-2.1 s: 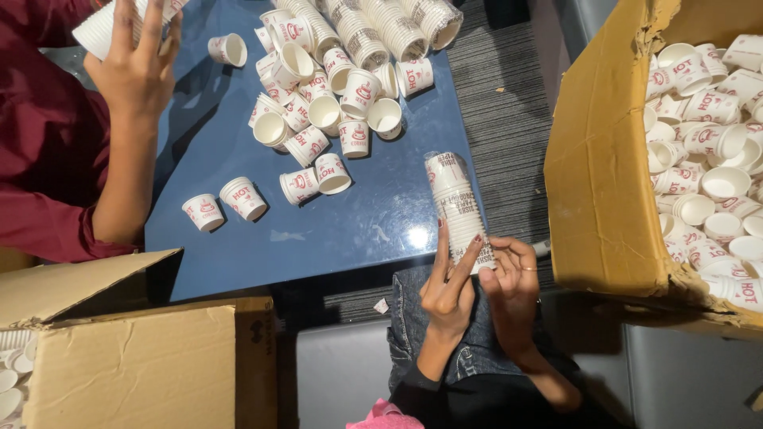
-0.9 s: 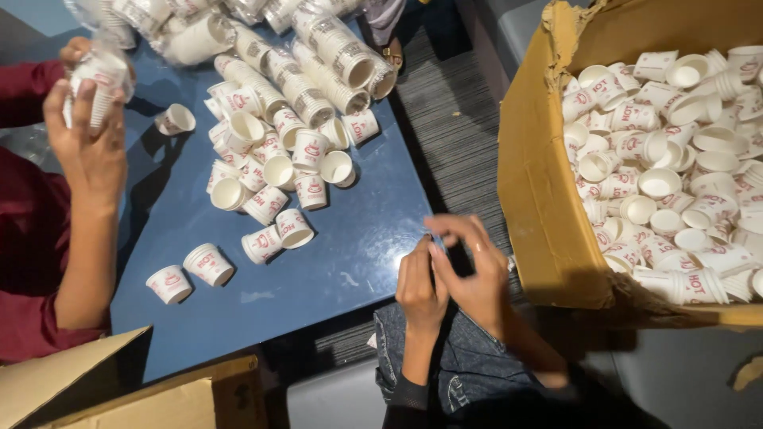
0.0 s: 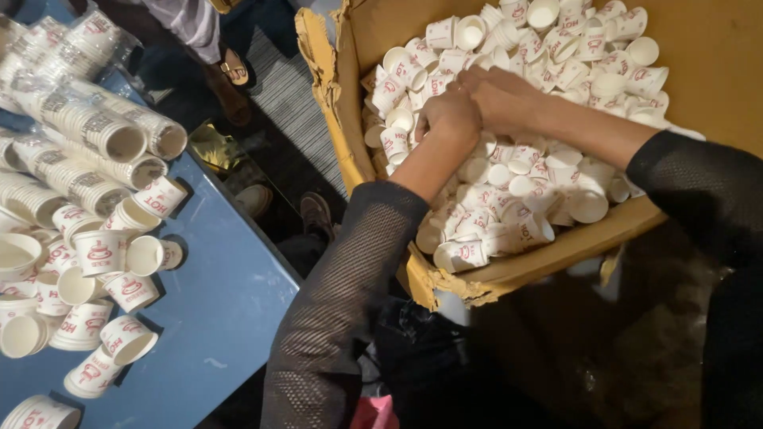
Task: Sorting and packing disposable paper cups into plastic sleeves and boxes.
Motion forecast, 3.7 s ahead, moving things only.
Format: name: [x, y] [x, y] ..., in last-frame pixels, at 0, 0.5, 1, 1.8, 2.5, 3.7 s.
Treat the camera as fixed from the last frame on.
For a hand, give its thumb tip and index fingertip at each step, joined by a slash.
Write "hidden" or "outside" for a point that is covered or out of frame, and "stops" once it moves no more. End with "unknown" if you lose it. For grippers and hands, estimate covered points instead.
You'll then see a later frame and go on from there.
stack of white paper cups: hidden hidden [449, 108] [277, 231] [247, 321] [241, 319]
white paper cup with red print: hidden hidden [468, 74] [442, 70] [373, 311] hidden
left hand: [458, 138]/[451, 123] [445, 134]/[439, 130] [440, 107]/[445, 90] [300, 230]/[253, 220] [268, 324]/[232, 310] [300, 356]/[284, 345]
right hand: [470, 121]/[459, 96] [477, 138]/[478, 115] [468, 109]/[464, 66] [443, 97]/[443, 56] [385, 320]/[369, 273] [467, 142]/[458, 126]

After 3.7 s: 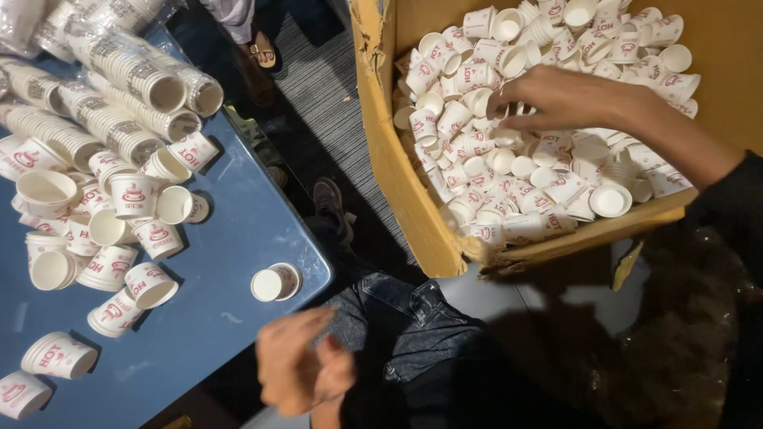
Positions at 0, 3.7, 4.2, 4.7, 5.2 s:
stack of white paper cups: [274, 282] [272, 307] [292, 284] [298, 291] [297, 292]
white paper cup with red print: hidden hidden [337, 305] [292, 290] [287, 296]
white paper cup with red print: hidden hidden [375, 321] [332, 305] [331, 319]
left hand: [330, 324]/[316, 311] [295, 301]/[246, 295] [309, 286]/[270, 274] [317, 296]/[279, 274] [317, 296]/[271, 273]
right hand: [500, 128]/[491, 112] [562, 260]/[564, 228] [341, 329]/[333, 291] [311, 300]/[297, 280] [314, 314]/[288, 294]

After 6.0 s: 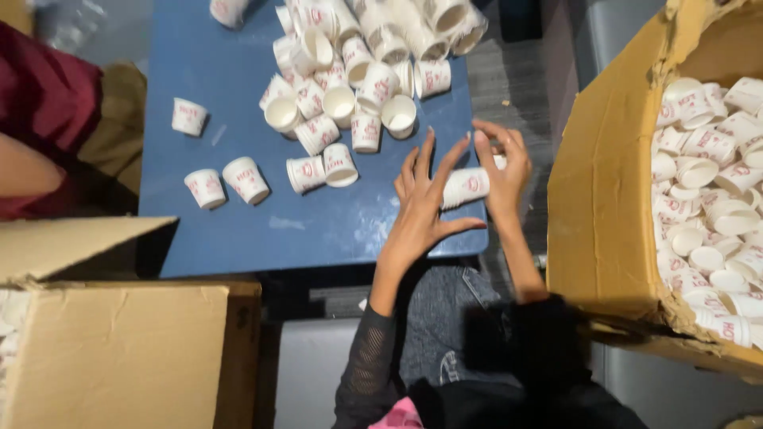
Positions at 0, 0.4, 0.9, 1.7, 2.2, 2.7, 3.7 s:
stack of white paper cups: [465, 187] [431, 201] [429, 225] [431, 229] [422, 212] stops
white paper cup with red print: [497, 164] [493, 189] [475, 212] [430, 221] hidden hidden hidden
left hand: [484, 229]/[458, 144] [455, 211]/[430, 184] [449, 238]/[424, 210] [442, 240]/[418, 205] [441, 235]/[375, 185] [679, 304]/[702, 287] [670, 270]/[708, 183]
right hand: [492, 134]/[491, 124] [488, 178]/[498, 157] [480, 211]/[485, 179] [417, 237]/[445, 227] [626, 255]/[635, 248] outside [680, 233]/[659, 209]

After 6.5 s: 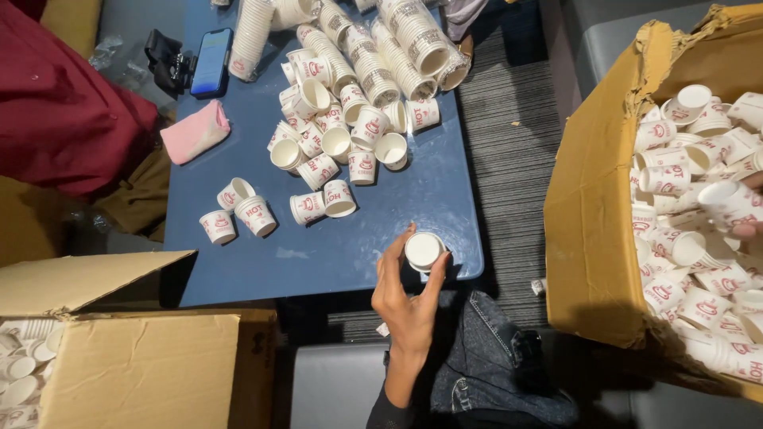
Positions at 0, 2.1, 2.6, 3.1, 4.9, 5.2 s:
stack of white paper cups: [423, 251] [393, 241] [412, 240] stops
few nested white paper cups: hidden [450, 248] [415, 235] hidden hidden hidden
left hand: [443, 256]/[410, 233] [479, 257]/[420, 224] [434, 246]/[400, 224] [439, 247]/[406, 223] [708, 340]/[704, 317] [705, 186]/[715, 153]

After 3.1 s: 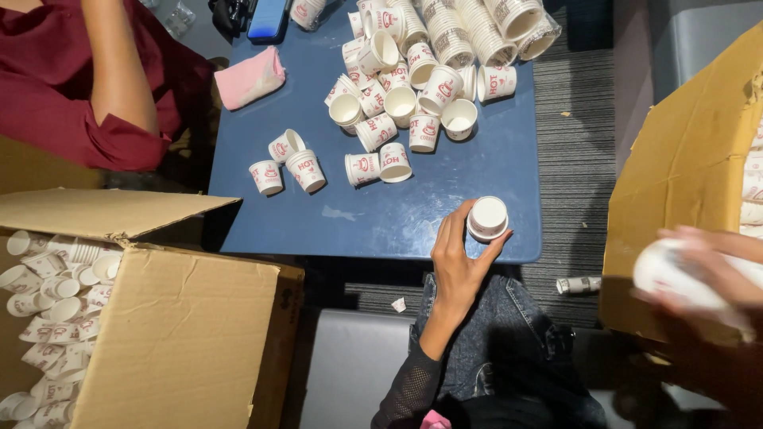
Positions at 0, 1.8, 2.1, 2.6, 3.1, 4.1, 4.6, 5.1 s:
left hand: [508, 233]/[477, 203] outside outside [746, 234]/[708, 218] outside outside outside outside

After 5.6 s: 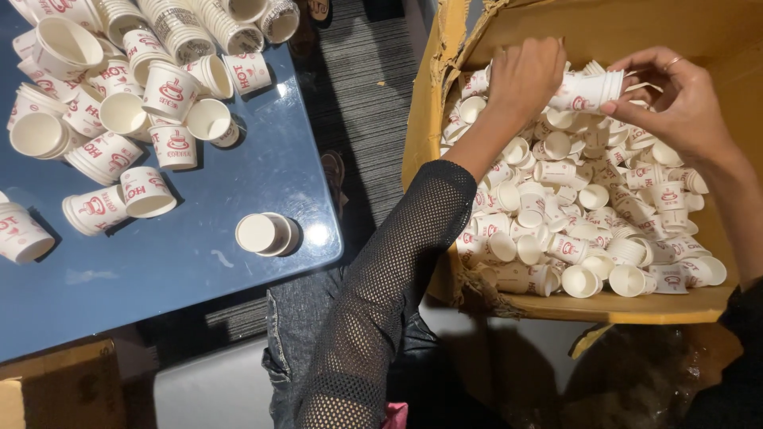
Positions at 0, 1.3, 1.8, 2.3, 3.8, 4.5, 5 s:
stack of white paper cups: [266, 234] [266, 234] [279, 230] [268, 244] [283, 210] stops
white paper cup with red print: hidden [239, 214] [251, 239] [225, 253] hidden hidden hidden
few nested white paper cups: [588, 92] [613, 105] hidden hidden hidden hidden hidden
left hand: [566, 43]/[550, 59] [257, 232]/[184, 214] [279, 233]/[232, 190] [264, 246]/[211, 217] [277, 260]/[235, 232] [268, 261]/[237, 231] [267, 261]/[238, 232]
right hand: [606, 113]/[616, 80] [600, 132]/[596, 103] unknown

